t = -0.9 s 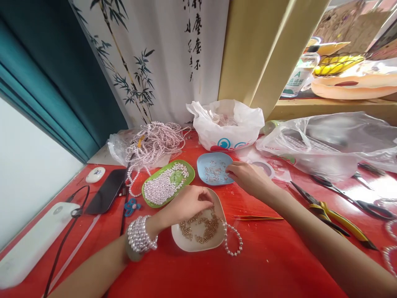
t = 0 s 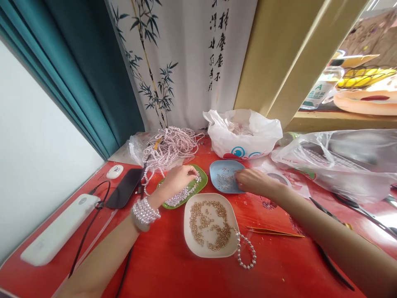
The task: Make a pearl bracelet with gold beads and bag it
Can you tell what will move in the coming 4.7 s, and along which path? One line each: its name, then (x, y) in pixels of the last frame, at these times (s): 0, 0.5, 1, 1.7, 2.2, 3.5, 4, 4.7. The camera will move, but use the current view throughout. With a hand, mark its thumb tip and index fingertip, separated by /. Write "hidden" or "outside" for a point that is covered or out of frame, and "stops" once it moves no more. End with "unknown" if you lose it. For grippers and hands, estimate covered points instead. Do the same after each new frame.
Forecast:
single pearl bead: hidden hidden hidden (222, 192) (225, 194) (229, 196) (229, 197) hidden
left hand: (196, 176)/(198, 176) (198, 180)/(199, 181) (219, 189)/(217, 187) (222, 192)/(220, 189) (226, 197)/(222, 192) (226, 195)/(227, 192) stops
right hand: (243, 180)/(241, 186) (247, 195)/(247, 200) (240, 190)/(244, 193) (233, 193)/(234, 192) (234, 199)/(234, 199) (235, 201)/(235, 204) (237, 202)/(234, 206) (228, 198)/(229, 201)

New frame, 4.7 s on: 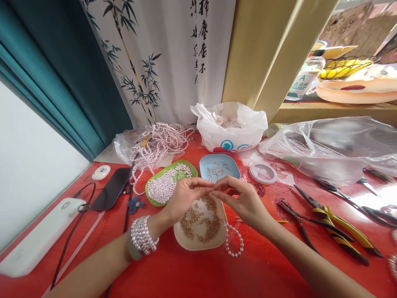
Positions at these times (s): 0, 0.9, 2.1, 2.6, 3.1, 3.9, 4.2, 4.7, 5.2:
pearl bracelet with gold beads: (234, 240) (235, 243) (214, 241) (210, 233) hidden hidden hidden hidden hidden
left hand: (213, 189)/(213, 186) (220, 210)/(222, 215) (225, 206)/(223, 202) (228, 210)/(224, 205) (228, 215)/(227, 210) stops
right hand: (214, 191)/(216, 194) (233, 211)/(230, 215) (221, 249)/(224, 253) (237, 223)/(242, 228) (233, 220)/(235, 225) (238, 219)/(234, 224) (236, 219)/(235, 224) (238, 220)/(234, 224) (231, 220)/(235, 226)

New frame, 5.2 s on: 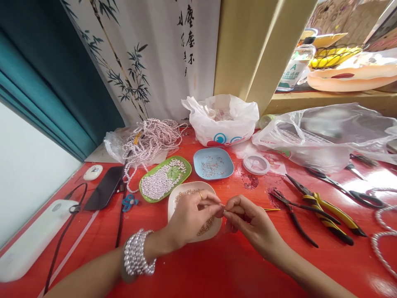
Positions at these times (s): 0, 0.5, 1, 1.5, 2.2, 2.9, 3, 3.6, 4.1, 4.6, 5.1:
black-handled pliers: (290, 207) (290, 207) (290, 207) (290, 207) (290, 207) (300, 210) (308, 207) (253, 230) (254, 226) (241, 220) (245, 223)
single pearl bead: (224, 209) (225, 210) (233, 231) (243, 258) (236, 237) (228, 217) (227, 216) (225, 211) (225, 206) (218, 201) hidden
left hand: (220, 206)/(221, 204) (223, 212)/(227, 218) (225, 227)/(234, 222) (238, 257)/(247, 252) (234, 241)/(242, 237) (227, 221)/(232, 216) (227, 221)/(231, 216) (223, 215)/(227, 213) (223, 210)/(220, 206) (217, 206)/(220, 203) (216, 205)/(220, 212)
right hand: (223, 211)/(228, 216) (227, 210)/(230, 213) (229, 218)/(231, 220) (242, 247)/(247, 252) (249, 235)/(247, 233) (309, 221)/(307, 200) (316, 215)/(307, 199) (260, 241)/(241, 219) (252, 234)/(242, 235) (239, 228)/(233, 229) (244, 228)/(238, 232)

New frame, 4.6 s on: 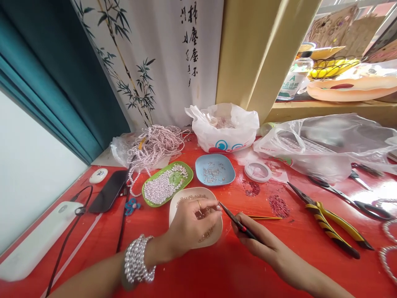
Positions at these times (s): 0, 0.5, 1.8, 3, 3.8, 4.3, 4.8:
black-handled pliers: (241, 227) (245, 231) (246, 232) (248, 231) (247, 232) (248, 237) (251, 236)
left hand: (218, 212)/(221, 209) (216, 211)/(220, 219) (220, 208)/(222, 210) (220, 210)/(223, 212) (216, 211)/(221, 218) (215, 211)/(221, 218) (216, 208)/(226, 211)
right hand: (239, 235)/(233, 236) (245, 236)/(239, 239) (254, 242)/(240, 241) (259, 251)/(243, 244) (248, 246)/(237, 243) (244, 241)/(238, 249) (253, 243)/(236, 231)

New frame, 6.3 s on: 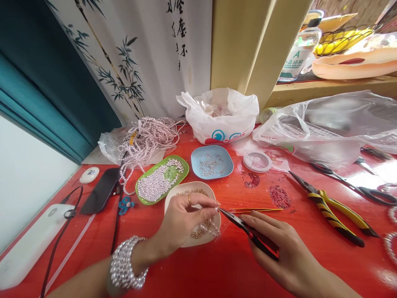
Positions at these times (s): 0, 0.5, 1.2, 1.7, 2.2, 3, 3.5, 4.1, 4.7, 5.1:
pearl bracelet with gold beads: (210, 227) (209, 226) (198, 224) (209, 228) (211, 231) (207, 237) (210, 234) (205, 233) (199, 232) (204, 247)
black-handled pliers: (250, 232) (249, 233) (246, 236) (250, 233) (251, 234) (247, 236) (250, 236) (248, 235) (251, 199) (254, 194)
left hand: (217, 210)/(217, 207) (215, 211)/(219, 212) (213, 213)/(219, 213) (218, 212)/(221, 210) (222, 214)/(224, 211) (219, 215)/(219, 220) (222, 220)/(224, 217) (216, 220)/(221, 219) (210, 194)/(216, 213) (201, 184)/(218, 210)
right hand: (256, 239)/(235, 225) (256, 242)/(235, 226) (250, 242)/(237, 244) (252, 239)/(234, 224) (254, 244)/(237, 223) (253, 240)/(234, 228) (257, 241)/(237, 225) (257, 240)/(233, 224) (251, 209)/(247, 197) (247, 211)/(241, 213)

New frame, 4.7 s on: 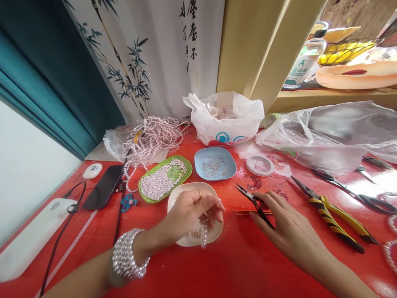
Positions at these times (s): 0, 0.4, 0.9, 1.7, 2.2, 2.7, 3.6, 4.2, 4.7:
pearl bracelet with gold beads: (204, 232) (210, 246) (217, 259) (243, 278) (233, 273) (230, 269) (230, 264) stops
left hand: (217, 195)/(221, 213) (207, 185)/(224, 211) (240, 234)/(241, 236) (247, 250)/(247, 241) (232, 249)/(231, 245) (232, 249)/(230, 245) (217, 200)/(216, 204) (212, 202)/(212, 207) (171, 179)/(173, 180)
right hand: (255, 212)/(251, 200) (252, 213)/(244, 215) (238, 241)/(241, 253) (234, 246)/(245, 254) (224, 161)/(222, 165) (219, 158)/(219, 164) (219, 203)/(219, 210) (218, 200)/(217, 209) (221, 198)/(222, 206)

